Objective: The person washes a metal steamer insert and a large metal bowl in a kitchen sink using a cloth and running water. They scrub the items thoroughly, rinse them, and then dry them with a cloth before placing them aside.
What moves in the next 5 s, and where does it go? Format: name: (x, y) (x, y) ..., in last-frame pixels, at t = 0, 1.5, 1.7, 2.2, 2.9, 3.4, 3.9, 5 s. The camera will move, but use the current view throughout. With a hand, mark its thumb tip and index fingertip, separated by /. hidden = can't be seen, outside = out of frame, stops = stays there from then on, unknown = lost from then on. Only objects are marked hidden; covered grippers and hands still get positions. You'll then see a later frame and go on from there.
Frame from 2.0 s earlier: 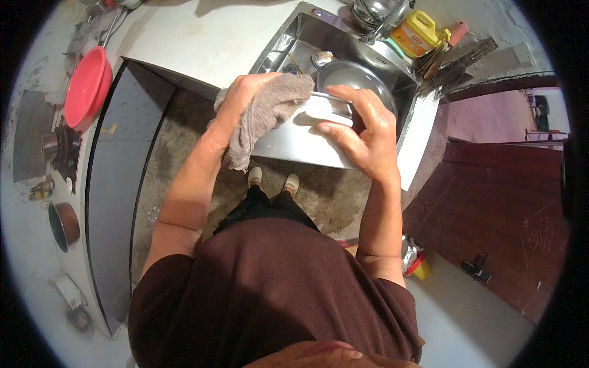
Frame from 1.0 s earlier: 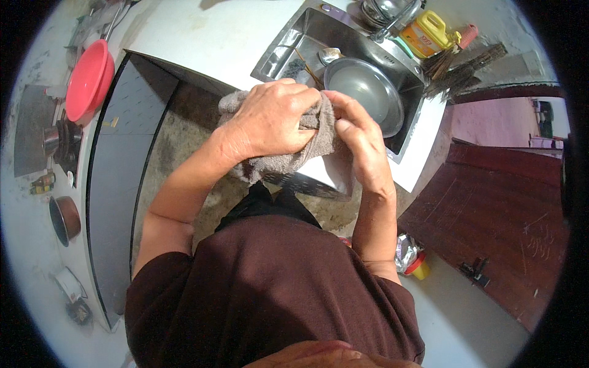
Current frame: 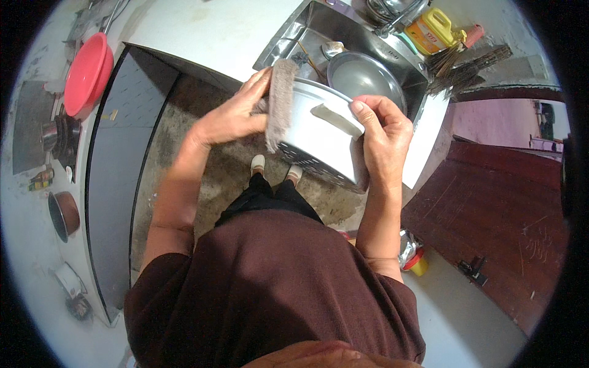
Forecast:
perforated aluminum steamer insert: (318, 133) (296, 118) (315, 137) (309, 116) (318, 123) (313, 117) (314, 123) (317, 133)
gray-brown cloth: (279, 103) (260, 76) (265, 77) (238, 81) (254, 85) (275, 64) (268, 90) (237, 95)
left hand: (281, 126)/(279, 65) (275, 65)/(281, 53) (301, 83)/(299, 53) (258, 57)/(273, 48) (269, 68)/(287, 54) (271, 57)/(271, 41) (272, 100)/(231, 60) (230, 77)/(238, 66)
right hand: (358, 104)/(355, 103) (338, 102)/(347, 114) (328, 92)/(334, 107) (383, 125)/(379, 140) (395, 136)/(392, 152) (363, 115)/(367, 127) (362, 123)/(366, 138) (407, 149)/(399, 161)

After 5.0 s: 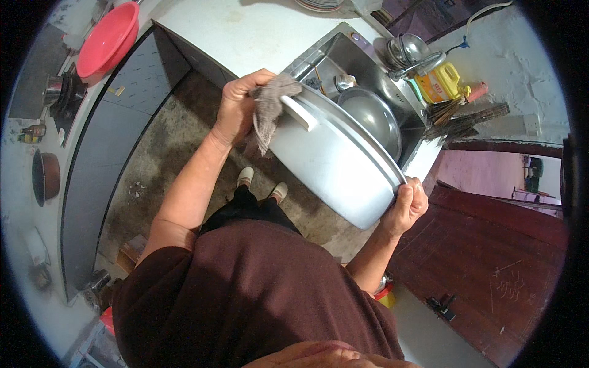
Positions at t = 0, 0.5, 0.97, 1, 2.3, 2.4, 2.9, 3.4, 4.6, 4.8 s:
perforated aluminum steamer insert: (333, 156) (330, 152) (306, 110) (306, 108) (343, 129) (349, 123) (353, 104) (333, 118) (333, 80) (348, 89)
gray-brown cloth: (269, 106) (266, 105) (308, 148) (310, 148) (249, 90) (261, 72) (248, 104) (305, 40) (292, 174) (251, 150)
left hand: (266, 87)/(277, 79) (267, 106)/(277, 102) (327, 191)/(337, 179) (324, 183)/(332, 169) (261, 74)/(278, 67) (256, 68)/(279, 61) (249, 112)/(260, 90) (295, 55)/(308, 48) (233, 89)/(276, 59) (196, 105)/(255, 51)
right hand: (405, 184)/(395, 194) (391, 191)/(387, 194) (358, 164)/(360, 179) (359, 166)/(361, 180) (420, 160)/(401, 154) (413, 155)/(395, 149) (392, 154)/(378, 144) (387, 161)/(375, 148) (364, 163)/(362, 162) (323, 181)/(352, 180)

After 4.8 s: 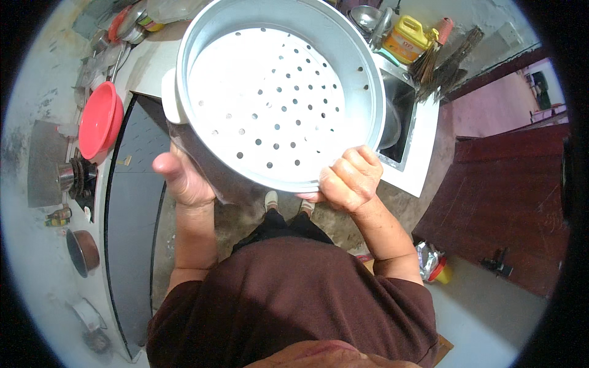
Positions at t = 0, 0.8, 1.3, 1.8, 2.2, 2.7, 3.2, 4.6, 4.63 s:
perforated aluminum steamer insert: (279, 94) (270, 110) (286, 120) (280, 125) (263, 134) (282, 130) (281, 124) (283, 111) (282, 111)
gray-brown cloth: (221, 179) (181, 154) (161, 140) (258, 144) (248, 135) (283, 158) (286, 138) (278, 161) (277, 161)
left hand: (157, 163)/(201, 98) (193, 144)/(200, 116) (104, 122)/(124, 98) (252, 133)/(247, 105) (240, 125)/(235, 104) (281, 178)/(286, 180) (286, 161)/(295, 151) (291, 190)/(299, 160) (291, 193)/(300, 161)
right hand: (294, 184)/(327, 173) (337, 138)/(323, 129) (328, 148)/(335, 128) (320, 153)/(334, 129) (307, 163)/(314, 139) (333, 146)/(335, 131) (337, 151)/(336, 138) (366, 144)/(346, 127) (368, 145)/(347, 127)

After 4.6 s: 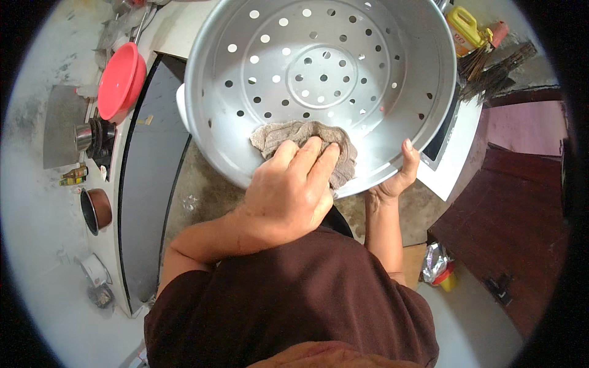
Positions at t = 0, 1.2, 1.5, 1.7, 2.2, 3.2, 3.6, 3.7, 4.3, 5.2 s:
perforated aluminum steamer insert: (320, 85) (316, 91) (294, 100) (276, 137) (268, 149) (121, 203) (126, 204) (126, 208) (108, 218) (83, 211)
gray-brown cloth: (308, 143) (323, 136) (350, 127) (284, 112) (241, 156) (210, 233) (181, 250) (174, 252) (157, 226) (105, 216)
left hand: (318, 182)/(335, 146) (300, 146)/(314, 115) (338, 133)/(344, 119) (264, 98)/(261, 83) (255, 166)/(261, 159) (199, 221)/(197, 211) (162, 241)/(169, 227) (154, 247)/(164, 228) (141, 234)/(146, 230) (95, 220)/(98, 216)
right hand: (411, 140)/(391, 115) (397, 144)/(388, 119) (367, 141)/(377, 108) (328, 155)/(350, 117) (316, 152)/(328, 115) (157, 214)/(125, 196) (129, 188)/(134, 165) (133, 186)/(139, 168) (111, 201)/(106, 177) (125, 192)/(129, 176)

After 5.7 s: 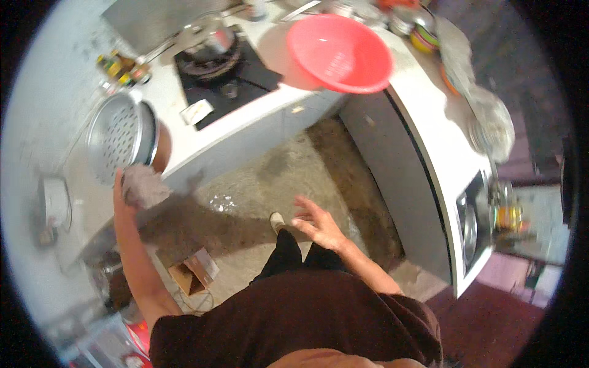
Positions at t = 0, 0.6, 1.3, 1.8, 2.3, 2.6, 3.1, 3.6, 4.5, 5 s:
gray-brown cloth: (144, 186) (313, 237) (412, 222) (431, 187) (416, 201) (446, 216) (447, 218) (449, 227) (476, 224) (480, 219)
large stainless steel bowl: (468, 232) (468, 232) (468, 232) (465, 237) (447, 237) (454, 238) (465, 239) (473, 239) (490, 239) (495, 247)
left hand: (120, 171)/(137, 168) (298, 224)/(316, 219) (419, 194)/(425, 194) (437, 161)/(437, 175) (420, 170)/(423, 182) (454, 193)/(450, 200) (455, 195)/(453, 200) (458, 206)/(455, 207) (481, 206)/(483, 212) (489, 202)/(485, 205)
right hand: (295, 222)/(299, 198) (384, 262)/(382, 246) (456, 237)/(460, 239) (455, 234)/(449, 234) (447, 233)/(453, 235) (456, 211)/(457, 212) (449, 257)/(446, 260) (464, 247)/(464, 248) (497, 253)/(493, 253) (503, 259)/(501, 258)

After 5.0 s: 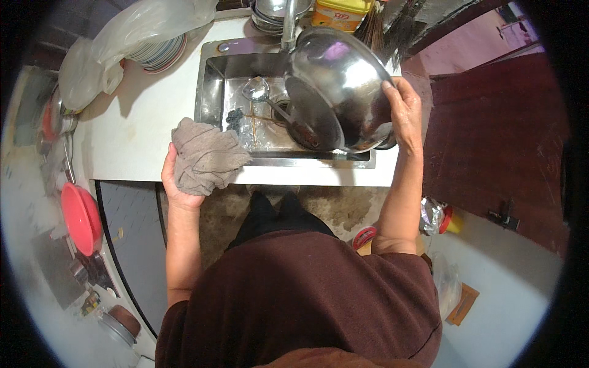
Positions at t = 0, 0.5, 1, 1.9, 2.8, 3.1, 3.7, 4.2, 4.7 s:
gray-brown cloth: (206, 156) (261, 126) (197, 105) (288, 122) (217, 89) (206, 77) (340, 114) (193, 117) (176, 30)
large stainless steel bowl: (341, 90) (313, 135) (309, 126) (314, 148) (295, 130) (306, 113) (252, 81) (274, 51) (272, 41)
left hand: (168, 145)/(193, 128) (254, 144)/(253, 94) (215, 109)/(212, 73) (272, 126)/(277, 83) (239, 107)/(240, 69) (214, 79)/(219, 50) (306, 112)/(326, 82) (198, 112)/(205, 94) (187, 50)/(175, 14)
right hand: (386, 84)/(380, 87) (337, 117)/(337, 116) (388, 101)/(387, 100) (353, 110)/(371, 113) (352, 106)/(368, 107) (397, 95)/(394, 111) (351, 99)/(340, 93) (384, 81)/(356, 69) (382, 83)/(355, 64)

